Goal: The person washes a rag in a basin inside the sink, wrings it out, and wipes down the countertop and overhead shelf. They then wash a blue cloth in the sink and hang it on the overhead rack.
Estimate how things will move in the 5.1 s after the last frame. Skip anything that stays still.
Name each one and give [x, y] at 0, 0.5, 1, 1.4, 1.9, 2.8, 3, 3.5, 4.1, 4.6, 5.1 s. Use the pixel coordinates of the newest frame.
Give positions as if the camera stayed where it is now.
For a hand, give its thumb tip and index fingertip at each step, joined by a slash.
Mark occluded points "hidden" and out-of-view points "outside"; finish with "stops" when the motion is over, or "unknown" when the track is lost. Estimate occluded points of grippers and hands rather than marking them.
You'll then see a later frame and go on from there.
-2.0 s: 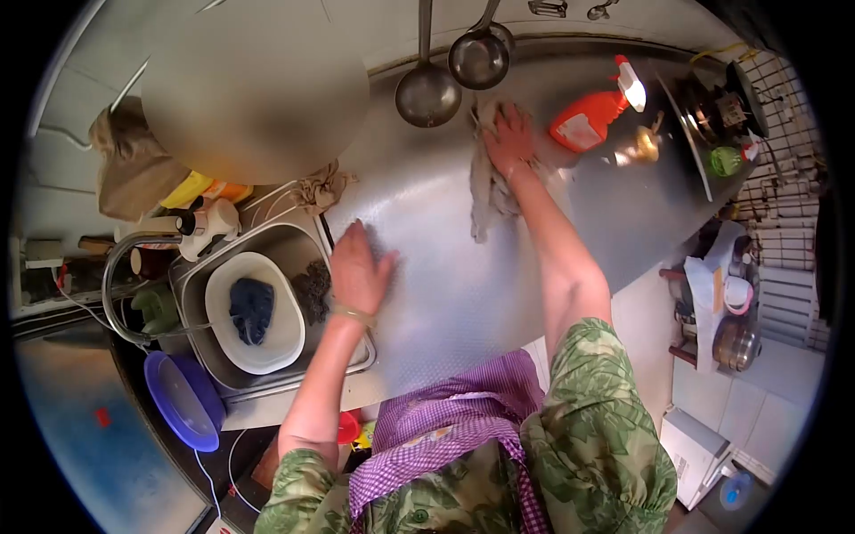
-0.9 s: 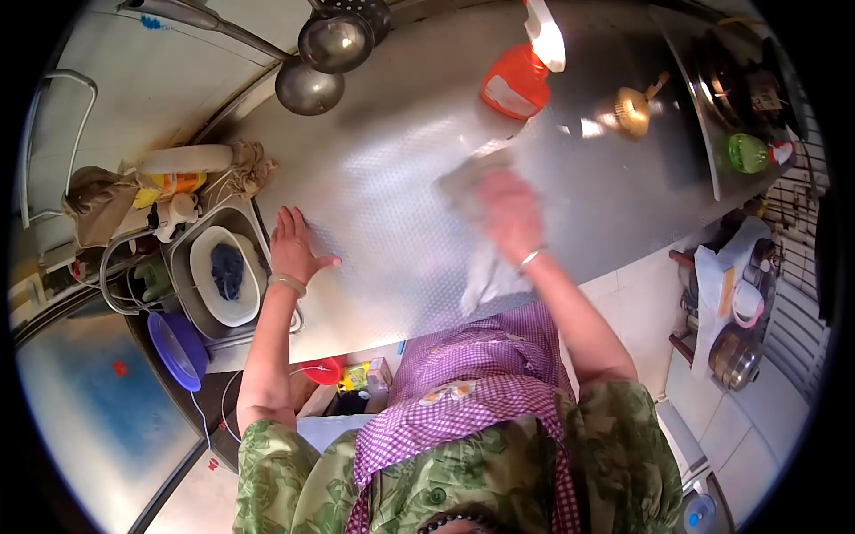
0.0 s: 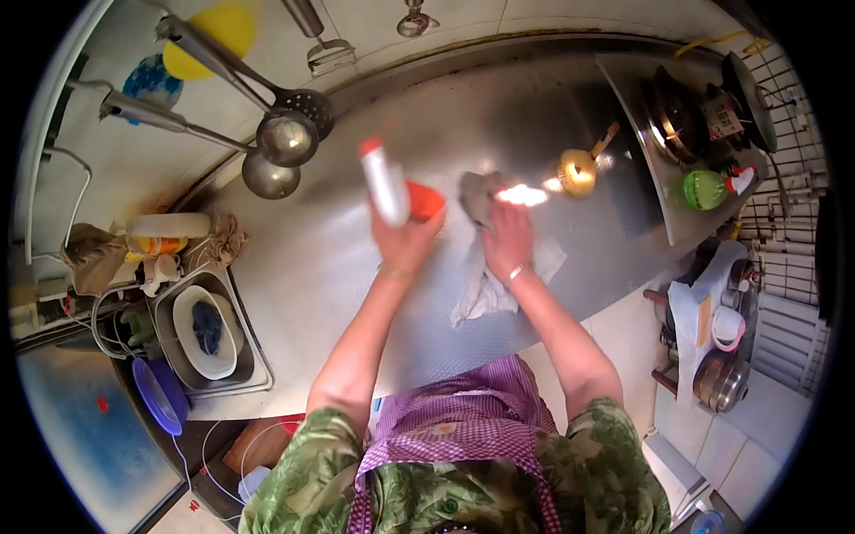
large grey rag: [494, 254] [451, 137] [529, 109] [540, 61] [445, 128] [570, 276] [596, 273] [547, 99] [647, 310] [493, 164] [313, 382]
orange spray bottle: [406, 195] [264, 260] stops
wooden-handled pot brush: [580, 168] [580, 168] [580, 168] [580, 168] [580, 168] [580, 168] [586, 174] [424, 201] [538, 156] [611, 159] [611, 159]
left hand: [442, 211]/[401, 184] [301, 251]/[244, 259] [376, 316]/[324, 288] [385, 323]/[321, 292] [383, 324]/[321, 291] [515, 202]/[489, 183] [578, 186]/[553, 175] [396, 217]/[392, 220] [539, 158]/[527, 160] [405, 344]/[403, 353] [306, 424]/[312, 421]
right hand: [485, 225]/[491, 201] [459, 101]/[449, 87] [516, 96]/[515, 79] [555, 45]/[562, 35] [451, 98]/[439, 88] [584, 273]/[591, 253] [616, 265]/[625, 258] [546, 87]/[556, 70] [647, 308]/[661, 304] [502, 168]/[510, 142] [331, 378]/[311, 374]

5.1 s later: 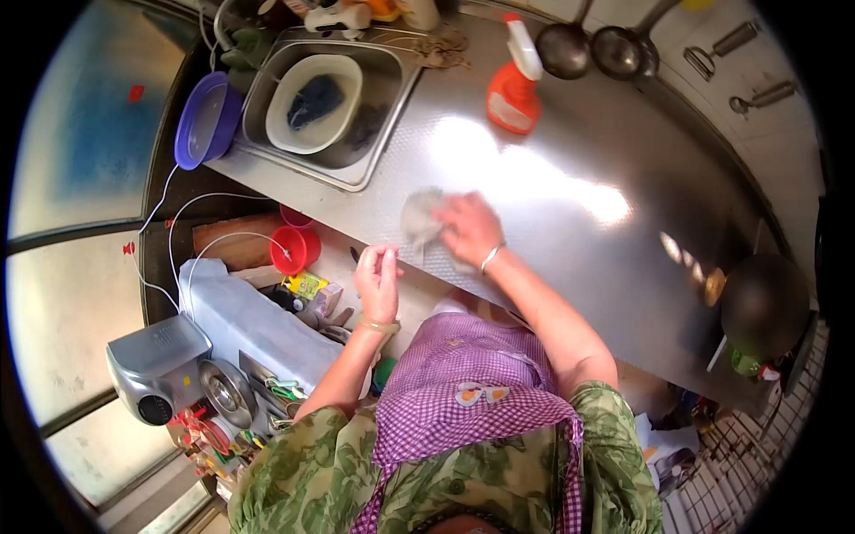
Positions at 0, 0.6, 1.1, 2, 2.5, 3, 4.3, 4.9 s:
large grey rag: [427, 220] [440, 271] [671, 235] [742, 22] [662, 60] [743, 155] hidden hidden
left hand: [389, 251]/[393, 253] [413, 246]/[408, 230] [501, 230]/[477, 178] [470, 261]/[454, 194] [473, 259]/[456, 191] [468, 265]/[452, 195] stops
right hand: [448, 231]/[437, 212] [445, 252]/[448, 221] [685, 237]/[697, 221] [705, 3]/outside [639, 51]/[637, 32] [751, 154]/[757, 160] unknown

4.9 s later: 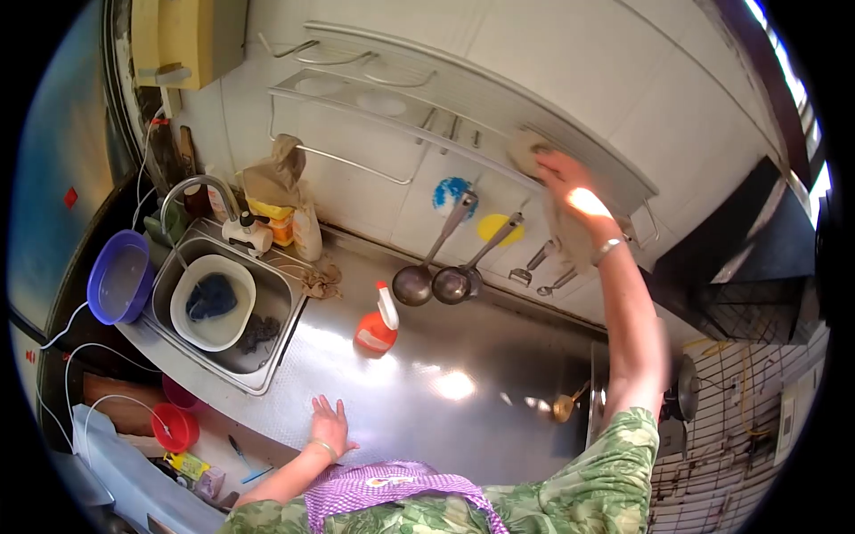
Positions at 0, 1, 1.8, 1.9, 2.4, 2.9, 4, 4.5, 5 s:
large grey rag: [554, 187] [389, 135] [320, 130] [335, 149] [400, 181] [353, 9] [563, 10] outside outside
left hand: [356, 446]/[338, 401] [332, 443]/[326, 407] [335, 438]/[330, 408] [334, 441]/[328, 409] [334, 441]/[329, 407] [337, 438]/[330, 406] [332, 428]/[331, 407] [335, 428]/[332, 405] [328, 421]/[335, 406]
right hand: [541, 172]/[539, 159] [347, 100]/[333, 91] [340, 113]/[304, 96] [361, 130]/[326, 112] [377, 180]/[356, 158] outside [523, 4]/outside outside outside

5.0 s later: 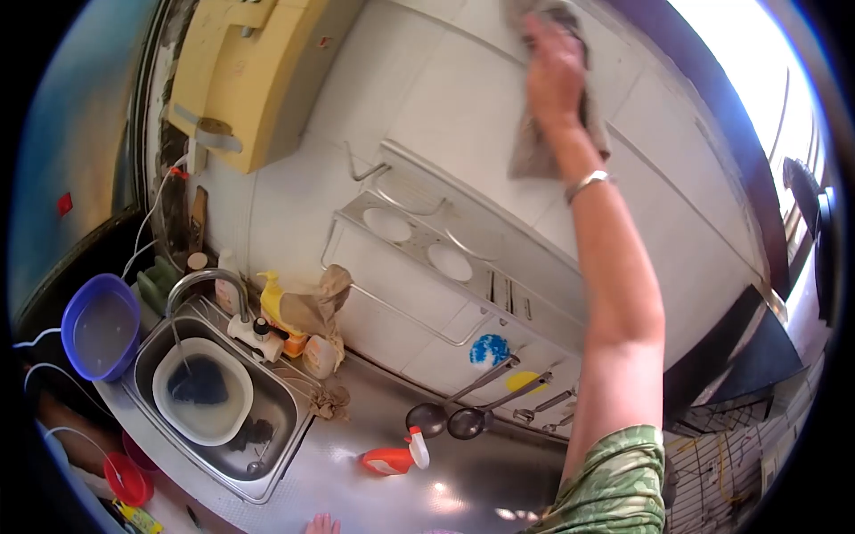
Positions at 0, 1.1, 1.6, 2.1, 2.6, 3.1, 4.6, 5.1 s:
large grey rag: [550, 93] [495, 286] [390, 381] [353, 386] [321, 489] [461, 466] [540, 479] outside
small brown rag: [330, 399] [330, 399] [330, 399] [328, 401] [307, 463] [341, 468] [338, 470] [318, 464]
left hand: [322, 529]/[331, 516] outside/[334, 519] outside/[334, 519] outside/[333, 517] [302, 504]/[290, 475] [344, 495]/[337, 461] [344, 507]/[337, 457] [329, 479]/[321, 468]
right hand: [540, 48]/[526, 18] [531, 266]/[537, 240] [405, 347]/[405, 330] [346, 387]/[355, 378] [349, 490]/[343, 479] [462, 459]/[468, 446] [534, 473]/[543, 467] outside

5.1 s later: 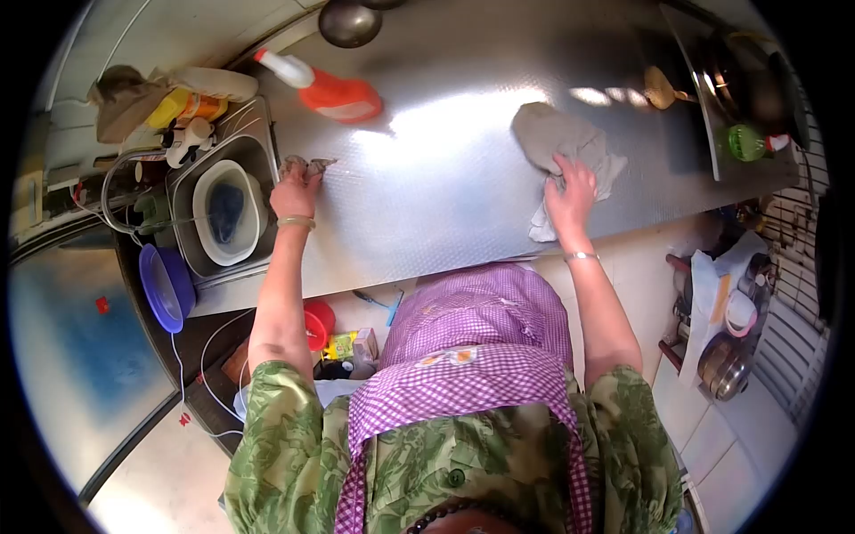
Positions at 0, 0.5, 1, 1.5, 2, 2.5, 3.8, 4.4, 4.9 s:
large grey rag: [564, 158] [359, 256] [534, 158] stops
small brown rag: [306, 170] [288, 202] [315, 182] [330, 152] stops
blue cloth: [224, 211] [224, 211] [224, 211] [224, 211] [224, 207] [235, 224] [233, 215] [218, 236] [208, 252]
left hand: [320, 178]/[305, 173] [282, 217]/[276, 212] [293, 185]/[281, 183] [235, 255]/[253, 259] [214, 238]/[200, 232] [200, 239]/[199, 227] [196, 219]/[207, 213] [179, 235]/[189, 222] [159, 276]/[177, 252]
right hand: [547, 182]/[549, 155] [365, 294]/[351, 291] [477, 128]/[471, 104] [370, 119]/[369, 72] [275, 185]/[276, 171] [230, 219]/[215, 208] [223, 193]/[230, 186] [180, 235]/[184, 229] [158, 263]/[163, 262]

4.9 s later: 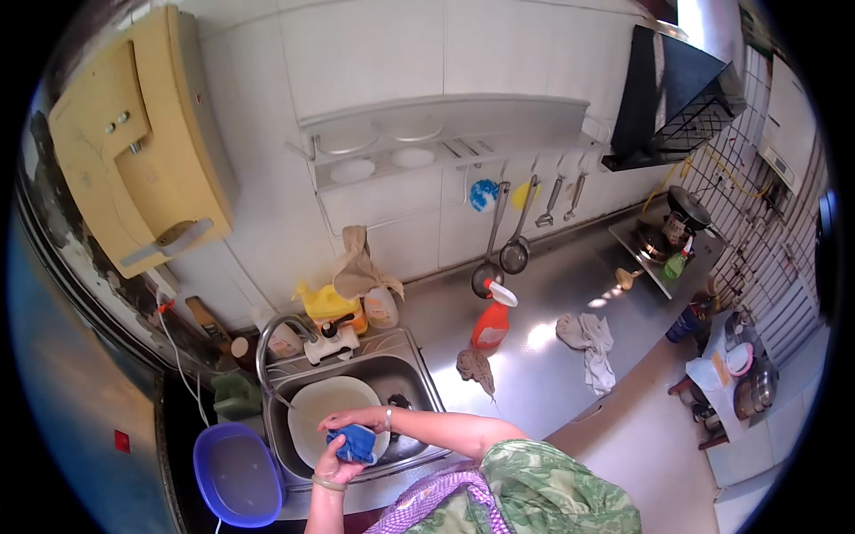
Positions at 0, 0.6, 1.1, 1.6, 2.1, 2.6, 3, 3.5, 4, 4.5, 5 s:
blue cloth: [353, 443] [360, 433] [358, 434] [354, 428] [355, 439] [356, 427] [365, 427] [390, 406] [477, 374] [529, 369] [516, 386]
left hand: [340, 438]/[352, 424] [371, 432]/[369, 423] [380, 434]/[369, 424] [326, 433]/[364, 420] [368, 442]/[375, 429] [372, 420]/[371, 425] [375, 422]/[378, 429] [362, 414]/[367, 402] [434, 427]/[422, 397] [449, 442]/[421, 415] [516, 393]/[510, 373]
right hand: [328, 428]/[322, 433] [324, 424]/[320, 421] [329, 415]/[328, 410] [336, 419]/[318, 420] [319, 431]/[320, 431] [321, 416]/[323, 415] [334, 417]/[336, 416] [397, 369]/[386, 377] [514, 330]/[500, 326] [579, 298]/[563, 285] [551, 282]/[525, 283]

